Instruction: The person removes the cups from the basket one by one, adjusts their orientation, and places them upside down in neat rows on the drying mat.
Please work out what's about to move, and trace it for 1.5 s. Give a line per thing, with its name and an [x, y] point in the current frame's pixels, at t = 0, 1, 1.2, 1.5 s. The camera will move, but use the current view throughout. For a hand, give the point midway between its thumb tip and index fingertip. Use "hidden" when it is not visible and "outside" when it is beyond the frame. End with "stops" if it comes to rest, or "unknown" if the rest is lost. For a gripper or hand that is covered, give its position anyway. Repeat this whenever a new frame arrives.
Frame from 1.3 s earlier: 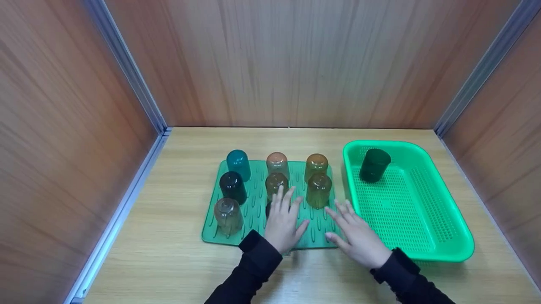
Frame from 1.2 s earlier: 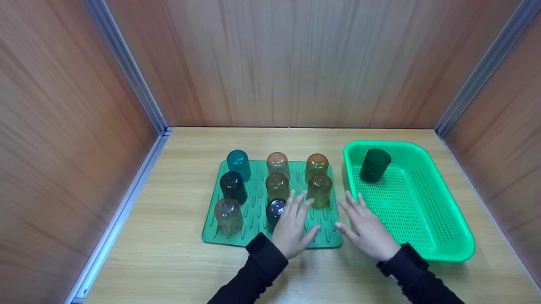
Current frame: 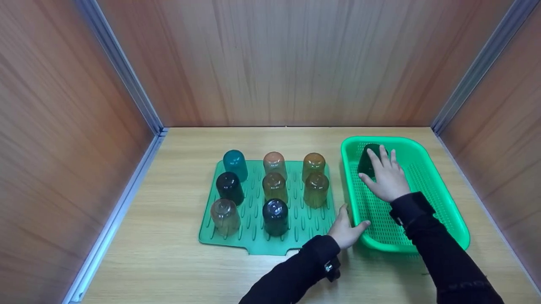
dark translucent cup: [369, 159] [376, 168] [378, 171] [381, 174]
right hand: [361, 162] [370, 176] stops

